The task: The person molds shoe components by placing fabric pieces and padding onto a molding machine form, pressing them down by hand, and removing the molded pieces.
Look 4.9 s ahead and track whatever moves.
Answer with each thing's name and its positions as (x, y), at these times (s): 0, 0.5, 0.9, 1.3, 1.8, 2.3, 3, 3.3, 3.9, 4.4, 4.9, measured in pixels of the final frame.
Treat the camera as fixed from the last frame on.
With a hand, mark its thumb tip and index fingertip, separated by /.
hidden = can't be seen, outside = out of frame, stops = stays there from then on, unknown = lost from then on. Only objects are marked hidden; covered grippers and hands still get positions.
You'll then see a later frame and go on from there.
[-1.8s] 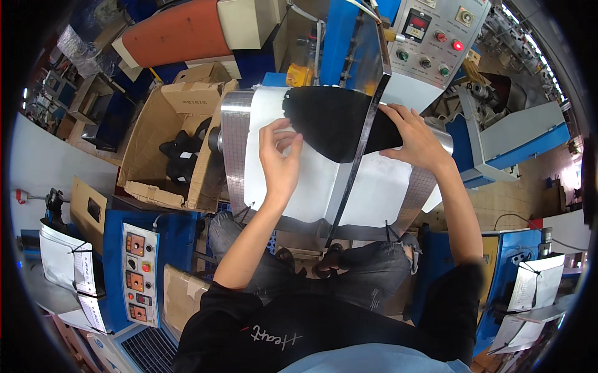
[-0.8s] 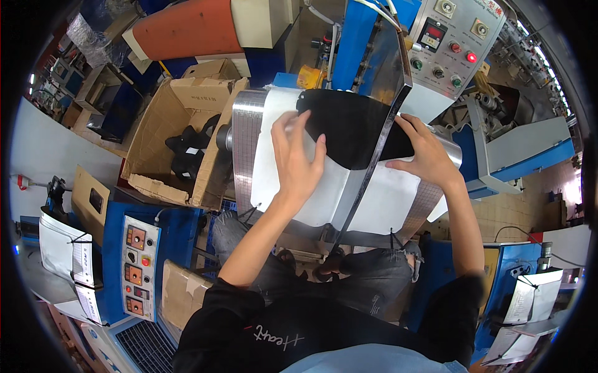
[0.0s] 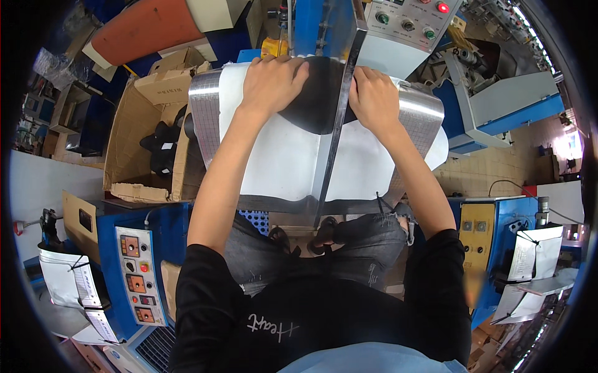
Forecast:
black fabric shoe upper: (318, 95) (325, 97) (328, 100) (338, 103) (343, 96) (349, 93) (352, 91) (355, 88) (335, 106) (325, 100) (327, 96)
left hand: (306, 66)/(297, 64) (310, 62)/(300, 61) (315, 64)/(310, 62) (324, 69)/(315, 73) (322, 73)/(315, 64) (324, 79)/(321, 67) (325, 85)/(321, 72) (325, 88)/(320, 72) (319, 73)/(310, 68) (312, 78)/(306, 67) (315, 77)/(308, 66)
right hand: (350, 76)/(355, 74) (355, 74)/(357, 72) (350, 75)/(358, 78) (347, 79)/(347, 69) (352, 77)/(346, 67) (337, 76)/(332, 67) (335, 75)/(331, 68) (338, 77)/(333, 70) (345, 78)/(346, 71) (346, 77)/(351, 79) (347, 73)/(352, 76)

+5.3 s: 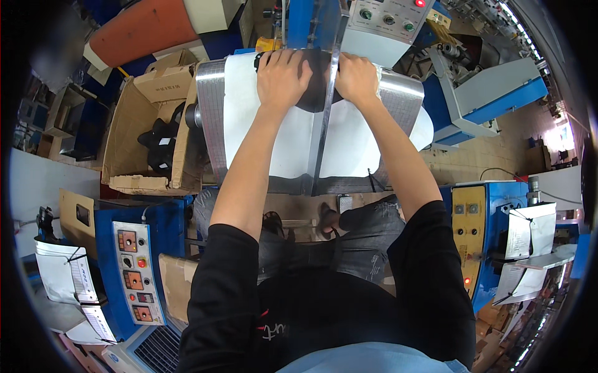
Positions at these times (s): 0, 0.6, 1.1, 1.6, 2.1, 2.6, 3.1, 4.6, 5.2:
left hand: (307, 62)/(300, 54) (303, 62)/(297, 51) (304, 63)/(298, 52) (295, 75)/(290, 53) (284, 159)/(286, 145) (295, 221)/(286, 223) (294, 217)/(285, 220) (294, 216)/(285, 214) (294, 218)/(287, 215)
right hand: (335, 58)/(339, 62) (330, 58)/(336, 64) (332, 58)/(338, 64) (340, 73)/(341, 59) (337, 169)/(337, 150) (312, 232)/(313, 228) (311, 222)/(314, 221) (313, 212)/(315, 212) (331, 207)/(331, 208)

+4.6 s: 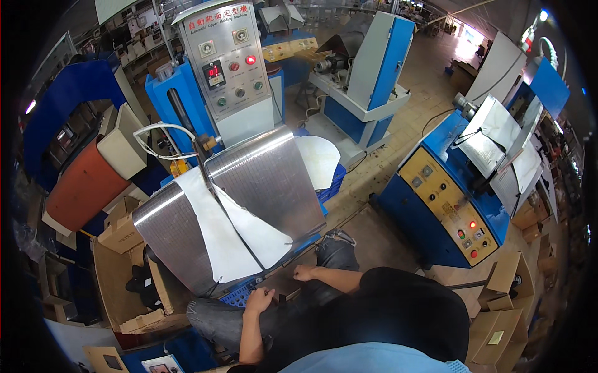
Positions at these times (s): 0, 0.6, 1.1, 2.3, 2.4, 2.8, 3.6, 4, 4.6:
black fabric shoe upper: (318, 160) (318, 160) (318, 160) (302, 134) (274, 157) (251, 176) (256, 149) (264, 177) (297, 173)
left hand: (275, 291)/(270, 293) (276, 292)/(271, 293) (276, 292)/(272, 295) (268, 328)/(262, 320) (256, 334)/(250, 326) (251, 335)/(244, 327) (204, 305)/(195, 302) (203, 306)/(195, 303) (196, 298)/(189, 298)
right hand: (293, 278)/(296, 277) (302, 266)/(304, 266) (340, 187)/(338, 184) (344, 109)/(344, 104) (327, 116)/(326, 111) (264, 179)/(257, 173) (295, 178)/(281, 167) (325, 189)/(315, 179) (327, 195)/(326, 188)

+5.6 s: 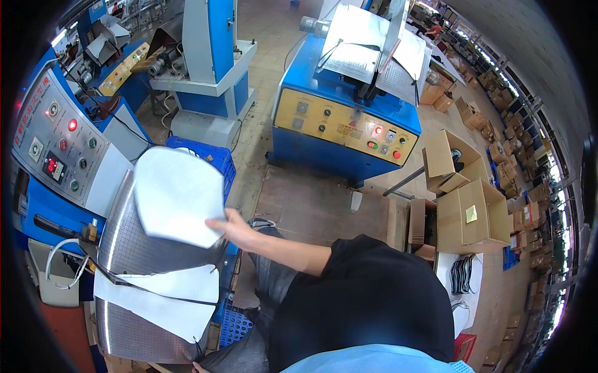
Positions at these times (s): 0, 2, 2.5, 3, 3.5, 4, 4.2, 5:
black fabric shoe upper: hidden (113, 254) (110, 239) (109, 333) outside stops
black fabric shoe upper: (179, 196) (260, 214) (253, 224) (253, 222) (254, 176) (128, 219) (127, 220) (119, 249)
left hand: (205, 369)/(190, 364) (191, 368)/(192, 367) (112, 285)/(124, 278) outside outside outside/(202, 372) outside/(202, 372) (142, 351)/(137, 349)
right hand: (207, 220)/(205, 215) (256, 212)/(262, 213) (251, 216)/(258, 214) (251, 215)/(259, 214) (257, 171)/(260, 171) (161, 188)/(140, 189) (157, 185)/(128, 192) (133, 217)/(108, 230)

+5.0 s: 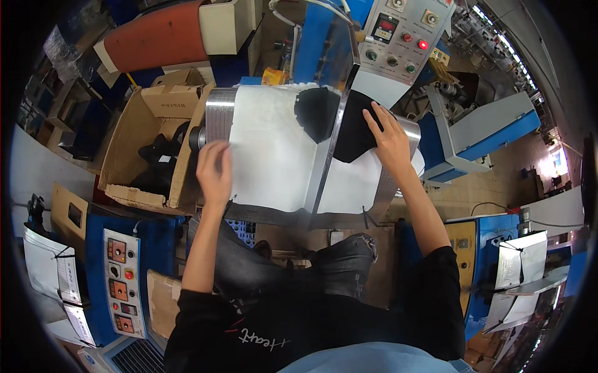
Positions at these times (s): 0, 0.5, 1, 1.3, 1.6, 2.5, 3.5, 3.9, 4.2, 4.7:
black fabric shoe upper: (344, 121) (342, 121) (322, 116) (320, 115) (322, 119) (320, 121) (323, 122) (329, 121) (330, 120) (330, 113)
left hand: (227, 151)/(227, 144) (304, 118)/(303, 124) (275, 114)/(272, 116) (303, 112)/(305, 99) (317, 100)/(308, 90) (317, 98)/(300, 91) (311, 98)/(301, 99) (315, 99)/(315, 90) stops
right hand: (381, 136)/(367, 110) (373, 147)/(364, 111) (355, 145)/(353, 100) (352, 148)/(354, 97) (350, 147)/(351, 96) (348, 145)/(346, 96) (341, 110)/(347, 107) (340, 110)/(337, 95) (340, 118)/(339, 105) (337, 113)/(334, 98)

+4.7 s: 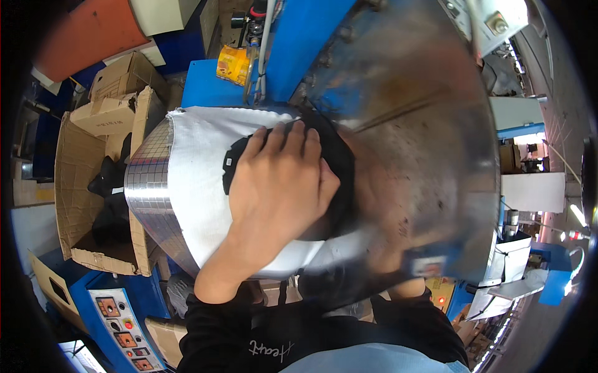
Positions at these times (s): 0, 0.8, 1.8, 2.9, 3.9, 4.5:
black fabric shoe upper: (342, 177) (318, 180) (322, 172) (316, 178) (321, 176) hidden
left hand: (323, 162)/(308, 132) (313, 144)/(291, 137) (324, 155)/(292, 133) (321, 161)/(295, 138) (299, 202)/(305, 172) (273, 286)/(266, 289)
right hand: (351, 168)/(344, 137) (355, 151)/(355, 153) (357, 142)/(354, 138) (357, 147)/(355, 149) (339, 215)/(357, 196) (315, 289)/(310, 282)

